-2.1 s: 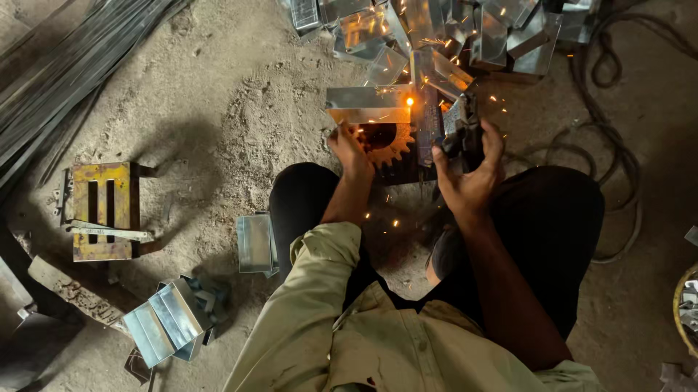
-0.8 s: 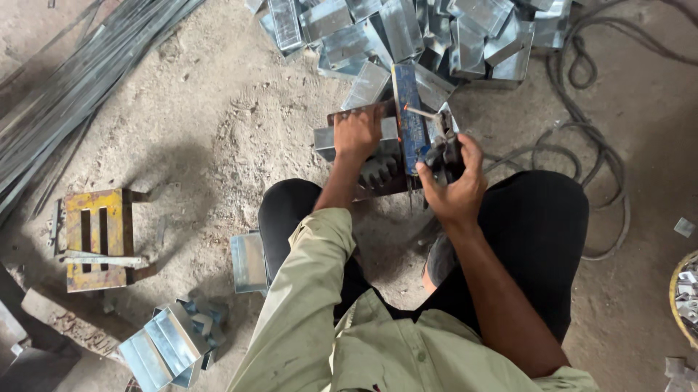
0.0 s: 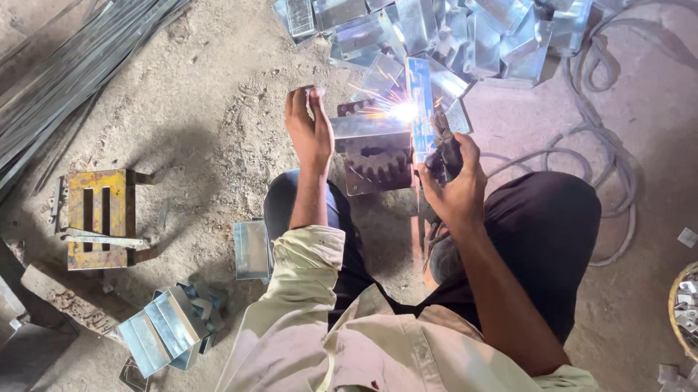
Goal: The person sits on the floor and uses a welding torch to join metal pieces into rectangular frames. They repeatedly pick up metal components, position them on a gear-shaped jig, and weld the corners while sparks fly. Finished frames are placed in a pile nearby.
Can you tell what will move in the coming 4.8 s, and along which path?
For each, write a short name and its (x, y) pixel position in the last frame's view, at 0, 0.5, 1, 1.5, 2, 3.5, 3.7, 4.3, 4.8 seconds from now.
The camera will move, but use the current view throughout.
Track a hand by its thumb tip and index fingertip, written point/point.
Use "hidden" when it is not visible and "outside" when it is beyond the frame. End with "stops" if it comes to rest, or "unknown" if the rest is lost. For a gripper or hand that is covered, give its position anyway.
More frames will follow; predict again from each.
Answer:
black welding electrode holder: (445, 147) (445, 148) (459, 143) (462, 148) (448, 150) (469, 146) (462, 147) (470, 151) (436, 153)
rectangular sheet metal box: (369, 126) (367, 124) (369, 127) (377, 112) (372, 109) (375, 115) (370, 118) hidden hidden
left hand: (310, 91)/(318, 89) (315, 91)/(322, 91) (323, 92)/(316, 82) (382, 127)/(364, 110) (368, 105)/(356, 101) (350, 123)/(355, 137) (358, 117)/(360, 120) (396, 12)/outside (242, 261)/(238, 264)
right hand: (420, 165)/(456, 133) (420, 163)/(455, 133) (431, 157)/(472, 131) (431, 159)/(475, 132) (422, 167)/(462, 134) (438, 158)/(478, 133) (434, 160)/(475, 134) (442, 161)/(484, 133) (418, 167)/(450, 138)

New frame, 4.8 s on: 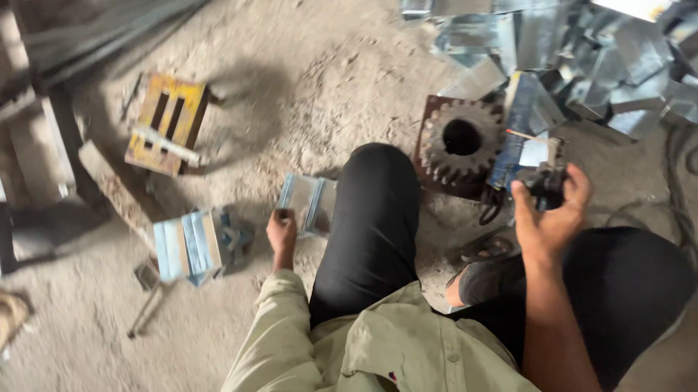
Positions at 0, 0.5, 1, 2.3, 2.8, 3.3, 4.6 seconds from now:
black welding electrode holder: (545, 180) (546, 187) (559, 185) (560, 182) (576, 183) (574, 187) (550, 184)
rectangular sheet metal box: (302, 204) (332, 206) (385, 69) (493, 122) (492, 129) (492, 114) (474, 114)
left hand: (292, 209)/(287, 211) (344, 212)/(342, 206) (358, 90)/(363, 91) (448, 78)/(443, 76) (443, 72)/(433, 54) (483, 129)/(467, 109) (419, 116)/(415, 117)
right hand: (518, 187)/(569, 170) (515, 189)/(565, 172) (527, 186)/(586, 171) (527, 185)/(584, 171) (537, 183)/(601, 174) (535, 185)/(600, 175) (516, 188)/(568, 170)

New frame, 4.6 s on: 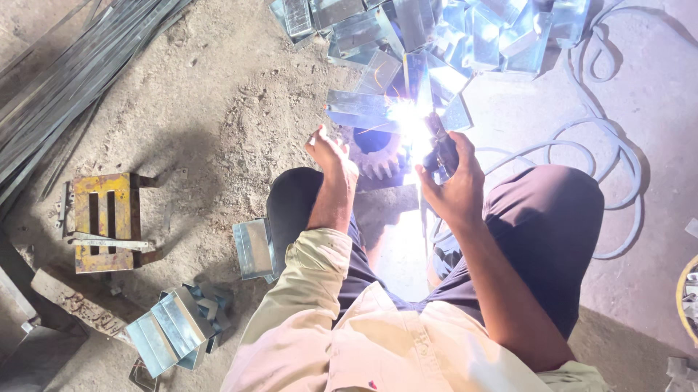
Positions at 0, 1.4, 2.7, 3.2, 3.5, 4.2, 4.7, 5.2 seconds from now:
black welding electrode holder: (442, 150) (461, 143) (447, 144) (444, 149) (458, 138) (454, 147) (433, 160) (433, 161)
rectangular sheet metal box: (363, 111) (368, 122) (374, 122) (373, 123) (375, 124) (363, 115) (366, 111) (366, 105)
left hand: (320, 130)/(319, 131) (371, 116)/(370, 109) (350, 116)/(347, 95) (348, 114)/(348, 94) (354, 107)/(344, 86) (361, 106)/(350, 104) (351, 112)/(341, 118) (314, 114)/(305, 114)
right hand: (417, 165)/(450, 132) (430, 159)/(472, 128) (422, 158)/(457, 128) (422, 158)/(458, 128) (429, 152)/(470, 124) (425, 160)/(468, 129) (411, 178)/(443, 143) (413, 176)/(442, 141)

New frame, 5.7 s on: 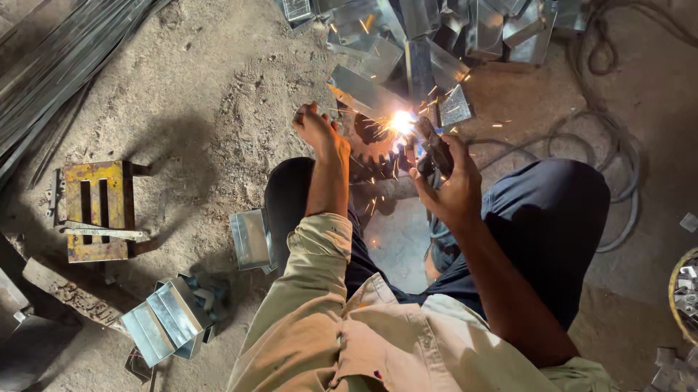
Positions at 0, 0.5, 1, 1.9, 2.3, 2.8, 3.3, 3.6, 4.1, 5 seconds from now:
black welding electrode holder: (434, 150) (466, 142) (466, 146) (454, 145) (540, 125) (446, 132) (436, 133) (443, 129) (443, 127) (461, 124)
rectangular sheet metal box: (250, 240) (250, 240) (248, 239) (246, 238) (221, 111) (366, 103) (367, 101) (369, 107) (372, 101) (382, 98)
left hand: (313, 106)/(307, 109) (348, 98)/(353, 101) outside (269, 232)/(267, 226) (233, 132)/(232, 127) (365, 83)/(361, 89) (321, 84)/(320, 83) (316, 81)/(315, 82) (319, 79)/(316, 76) (384, 117)/(362, 74)
right hand: (416, 171)/(447, 137) (435, 156)/(479, 126) (441, 156)/(483, 129) (433, 157)/(468, 126) (573, 114)/(538, 108) (418, 157)/(463, 123) (413, 156)/(452, 116) (416, 151)/(458, 116) (417, 151)/(455, 114) (429, 143)/(470, 113)

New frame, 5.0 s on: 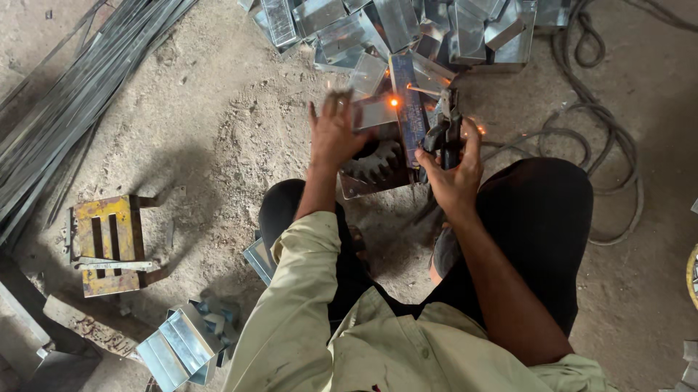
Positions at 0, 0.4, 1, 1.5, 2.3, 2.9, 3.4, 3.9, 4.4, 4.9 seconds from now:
black welding electrode holder: (448, 131) (441, 134) (421, 142) (422, 141) (436, 136) (443, 135) (430, 141) (430, 141) (435, 142) (445, 133)
rectangular sheet metal box: (365, 112) (346, 98) (350, 112) (353, 111) (352, 114) (360, 113) (357, 134) (362, 125) stops
left hand: (375, 129)/(349, 90) (340, 98)/(337, 95) (346, 111)/(341, 111) (326, 120)/(332, 121) (340, 112)/(345, 111) (357, 133)/(370, 119) (360, 129)/(364, 114) (343, 118)/(354, 101) (330, 111)/(337, 89) (356, 113)/(337, 86)
right hand: (419, 151)/(456, 119) (411, 158)/(454, 121) (403, 167)/(433, 124) (406, 166)/(436, 122) (412, 158)/(448, 120) (415, 159)/(452, 120) (409, 164)/(441, 124) (411, 166)/(438, 128) (414, 163)/(437, 127) (420, 156)/(453, 121)

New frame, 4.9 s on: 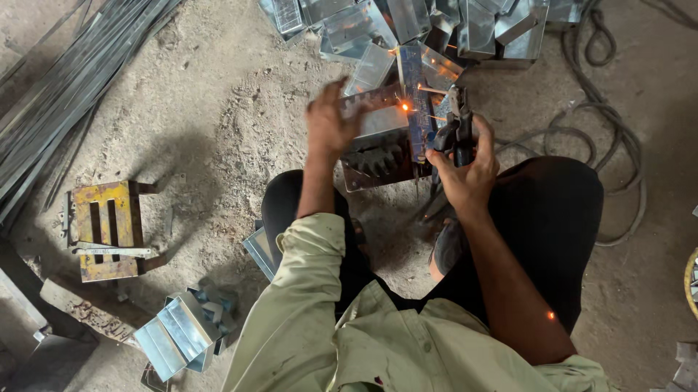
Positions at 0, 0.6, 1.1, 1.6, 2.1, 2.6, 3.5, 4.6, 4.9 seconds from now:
black welding electrode holder: (458, 128) (463, 133) (429, 135) (430, 139) (437, 134) (445, 130) (443, 138) (434, 135) (443, 130)
rectangular sheet metal box: (373, 123) (344, 95) (353, 106) (353, 104) (353, 105) (354, 105) hidden hidden hidden
rectangular sheet metal box: (261, 253) (261, 253) (261, 253) (261, 253) (261, 253) (261, 253) (268, 242) (284, 221) (237, 103)
left hand: (366, 105)/(347, 76) (345, 100)/(336, 97) (355, 106)/(351, 111) (335, 105)/(337, 113) (327, 107)/(333, 112) (341, 104)/(342, 103) (268, 257)/(260, 257) (310, 222)/(298, 215) (266, 136)/(250, 120)
right hand: (431, 152)/(468, 117) (436, 150)/(476, 115) (410, 162)/(444, 118) (413, 160)/(444, 116) (426, 158)/(444, 127) (419, 154)/(455, 120) (420, 156)/(451, 123) (418, 155)/(443, 118) (423, 153)/(454, 117)

